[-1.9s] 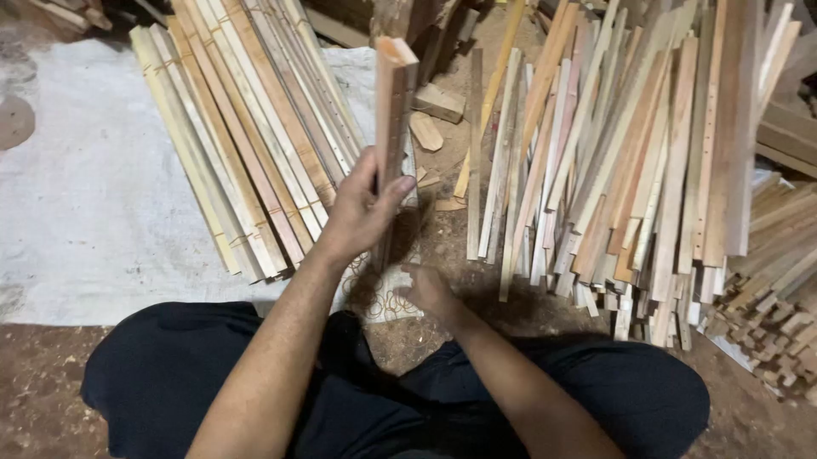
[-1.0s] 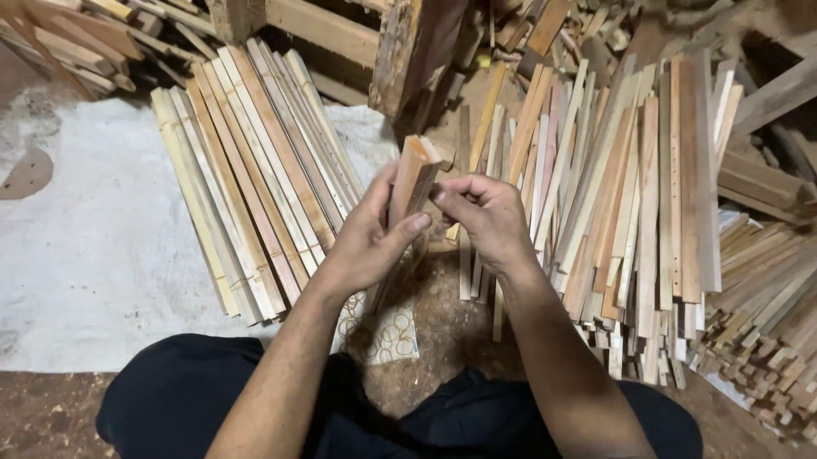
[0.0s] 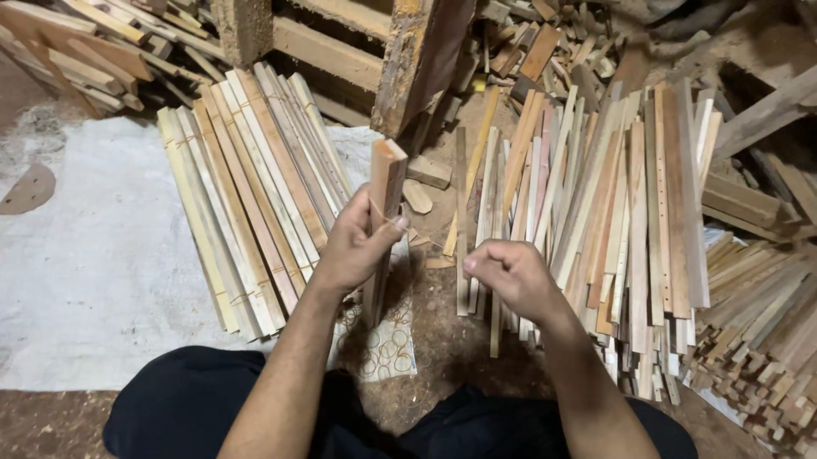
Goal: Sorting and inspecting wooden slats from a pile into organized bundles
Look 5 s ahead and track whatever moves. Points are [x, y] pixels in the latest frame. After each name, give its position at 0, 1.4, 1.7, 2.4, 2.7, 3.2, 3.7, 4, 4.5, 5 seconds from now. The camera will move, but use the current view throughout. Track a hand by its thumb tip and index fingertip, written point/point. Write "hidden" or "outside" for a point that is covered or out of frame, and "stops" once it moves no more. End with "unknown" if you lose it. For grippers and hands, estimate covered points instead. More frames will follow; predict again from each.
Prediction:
pinkish pair of wooden slats: [382, 223] [464, 204] [483, 179] [392, 188] [383, 182] [414, 207] [424, 218] [429, 215] [424, 209] [484, 234]
rubber band: [406, 232] [327, 228] hidden hidden hidden hidden hidden hidden hidden hidden
rubber band: hidden hidden hidden hidden hidden [438, 222] [485, 194] [479, 203] [414, 253] [473, 249]
left hand: [404, 222]/[398, 194] [329, 217]/[345, 218] [424, 214]/[415, 201] [410, 216]/[405, 197] [400, 198]/[393, 175] [432, 219]/[408, 173] [435, 232]/[441, 222] [444, 233]/[444, 224] [444, 235]/[440, 201] [490, 256]/[480, 233]
right hand: [468, 261]/[467, 274] [490, 199]/[484, 199] [447, 225]/[450, 202] [379, 279]/[372, 268] [404, 280]/[410, 276] [447, 213]/[444, 219] [522, 181]/[507, 199] [540, 167]/[514, 180] [434, 281]/[415, 275] [510, 172]/[485, 183]

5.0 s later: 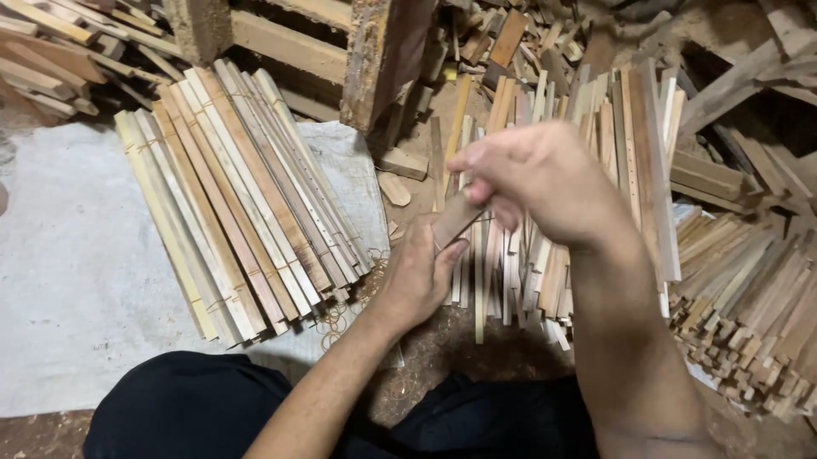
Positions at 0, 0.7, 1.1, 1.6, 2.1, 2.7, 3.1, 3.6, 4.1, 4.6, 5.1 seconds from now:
pinkish pair of wooden slats: [453, 223] [393, 198] [297, 187] [281, 180] [190, 183] [196, 194] [194, 192] [179, 207] stops
yellow drilled wooden slat: [456, 134] [456, 134] [456, 134] [456, 134] [456, 134] [456, 134] [456, 134] [456, 134] [456, 134] [456, 134] [449, 152]
rubber band: [444, 238] [386, 214] [243, 129] [215, 109] [108, 105] [134, 122] [140, 120] hidden hidden hidden hidden
left hand: [463, 244]/[452, 222] [398, 221]/[387, 198] [266, 158]/[247, 141] [309, 246]/[290, 234] [199, 241]/[187, 229] [221, 250]/[197, 244] [227, 243]/[210, 238] [377, 226]/[380, 221] [414, 233]/[417, 232] [438, 236]/[435, 239] [432, 222]/[434, 234]
right hand: [474, 159]/[451, 171] [376, 279]/[372, 263] [361, 329]/[355, 324] [315, 282]/[314, 260] [217, 280]/[224, 251] [230, 298]/[240, 295] [245, 289]/[249, 293] [396, 247]/[395, 242] [447, 266]/[458, 266] [439, 256]/[440, 254] [442, 224]/[445, 221]

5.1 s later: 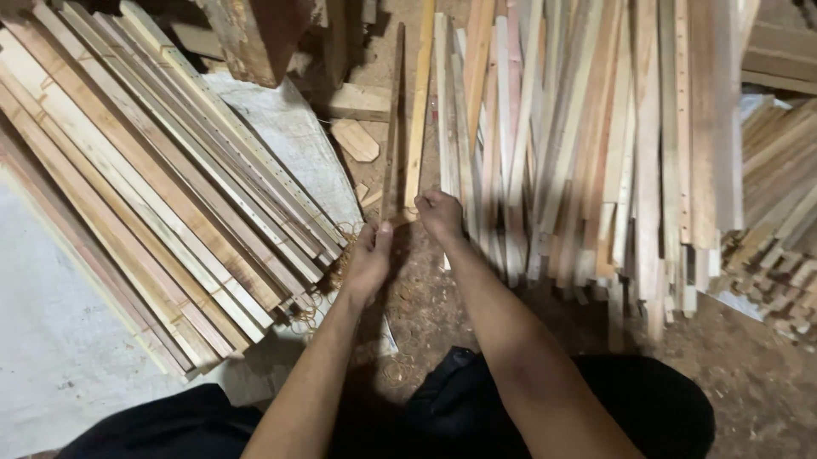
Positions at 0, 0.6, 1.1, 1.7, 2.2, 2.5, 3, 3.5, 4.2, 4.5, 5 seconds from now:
brown drilled wooden slat: [393, 140] [396, 143] [425, 151] [409, 147] [242, 199] [237, 224] [218, 237] [265, 269] [306, 271] [248, 252] [356, 260]
yellow drilled wooden slat: [419, 102] [439, 102] [441, 158] [425, 134] [292, 167] [285, 196] [269, 200] [323, 225] [351, 231] [298, 216] [391, 224]
rubber band: hidden hidden hidden hidden hidden hidden hidden [290, 274] [247, 309] [228, 325] [253, 433]
left hand: [391, 225]/[399, 236] [388, 238]/[400, 243] [404, 269]/[418, 266] [376, 271]/[380, 241] [169, 258]/[177, 188] [207, 295]/[200, 254] [178, 306]/[166, 261] [221, 375]/[177, 255] [287, 349]/[289, 300] [215, 336]/[219, 272] [358, 338]/[341, 297]
right hand: [419, 203]/[424, 197] [426, 204]/[426, 212] [422, 262]/[420, 254] [380, 331]/[383, 306] [314, 362]/[317, 344] [346, 341]/[350, 326] [353, 333]/[352, 329] [287, 268]/[289, 258] [196, 328]/[162, 320] [331, 360]/[313, 375] [242, 313]/[242, 351]

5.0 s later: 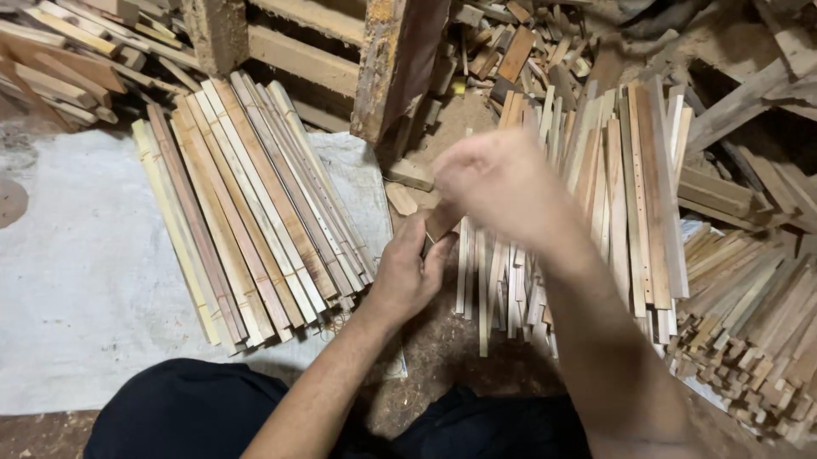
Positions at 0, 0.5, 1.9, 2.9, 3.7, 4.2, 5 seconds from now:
brown drilled wooden slat: [438, 223] [390, 213] [396, 188] [357, 192] [368, 217] [384, 228] [401, 218]
yellow drilled wooden slat: [449, 219] [404, 206] [411, 185] [369, 188] [380, 214] [397, 223] [414, 214]
rubber band: [433, 236] [392, 218] hidden hidden hidden hidden hidden
rubber band: hidden hidden hidden hidden [410, 238] [420, 231] [421, 214]
left hand: [455, 240]/[448, 219] [416, 230]/[396, 186] [410, 204]/[407, 172] [370, 196]/[373, 179] [392, 237]/[389, 215] [415, 244]/[415, 212] [430, 233]/[425, 216]
right hand: [450, 176]/[442, 194] [408, 269]/[402, 228] [377, 280]/[382, 274] [388, 303]/[387, 302] [422, 225]/[420, 231] [430, 219]/[426, 227] [424, 175]/[419, 215]

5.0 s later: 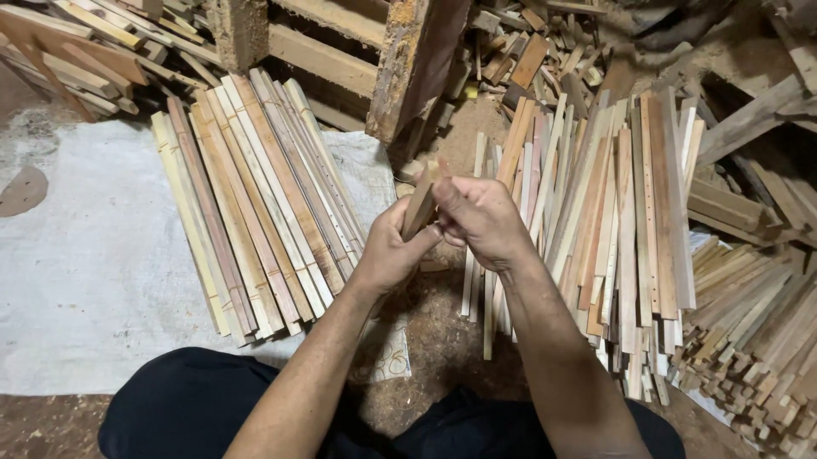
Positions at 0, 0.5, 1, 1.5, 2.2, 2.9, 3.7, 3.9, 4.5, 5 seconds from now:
brown drilled wooden slat: [415, 214] [420, 213] [424, 228] [419, 214] [387, 210] [277, 201] [205, 202] [203, 204] [206, 209] hidden
yellow drilled wooden slat: [428, 210] [436, 213] [435, 227] [433, 214] [405, 206] [294, 200] [224, 202] [222, 205] [217, 212] [217, 212]
rubber band: [437, 210] [450, 213] [431, 222] [416, 229] [389, 217] [230, 105] [168, 123] [170, 126] hidden hidden
left hand: [444, 230]/[439, 213] [441, 221]/[440, 199] [465, 235]/[456, 208] [441, 232]/[439, 211] [424, 220]/[404, 186] [317, 236]/[294, 221] [239, 238]/[223, 229] [237, 244]/[221, 235] [304, 231]/[304, 220] [465, 246]/[462, 238]
right hand: [442, 171]/[434, 211] [486, 146]/[422, 188] [439, 189]/[424, 205] [484, 208]/[475, 214] [415, 257]/[418, 222] [311, 280]/[310, 256] [243, 274]/[248, 257] [250, 280]/[252, 271] [305, 262]/[306, 264] [489, 274]/[492, 269]

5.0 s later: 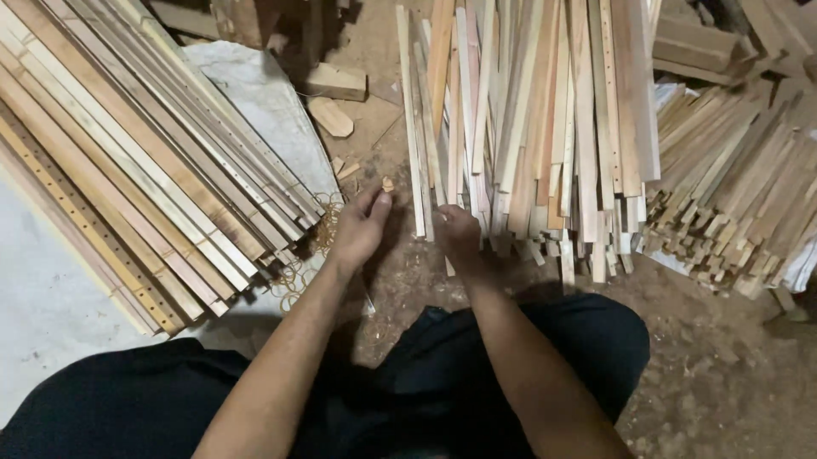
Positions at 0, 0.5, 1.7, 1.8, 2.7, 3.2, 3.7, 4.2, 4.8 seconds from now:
pale beige drilled slat: [411, 121] [411, 121] [382, 126] [388, 124] [320, 136] [290, 150] [268, 153] [268, 155] [305, 173]
cream white drilled slat: [430, 134] [427, 135] [411, 104] [419, 95] [325, 139] [289, 147] [266, 153] [265, 156] [304, 175]
rubber band: hidden hidden hidden hidden hidden hidden hidden [306, 266] [258, 200]
left hand: [387, 202]/[385, 188] [404, 206]/[409, 201] [375, 217]/[394, 225] [380, 220]/[396, 223] [298, 190]/[302, 169] [201, 194]/[209, 160] [184, 199]/[187, 162] [175, 195]/[178, 161] [222, 231]/[245, 198]
right hand: [434, 214]/[437, 207] [436, 225]/[449, 224] [420, 202]/[420, 201] [413, 219]/[415, 211] [328, 321]/[325, 293] [303, 293]/[303, 282] [338, 316]/[342, 314] [315, 254]/[312, 247] [286, 173]/[277, 184]

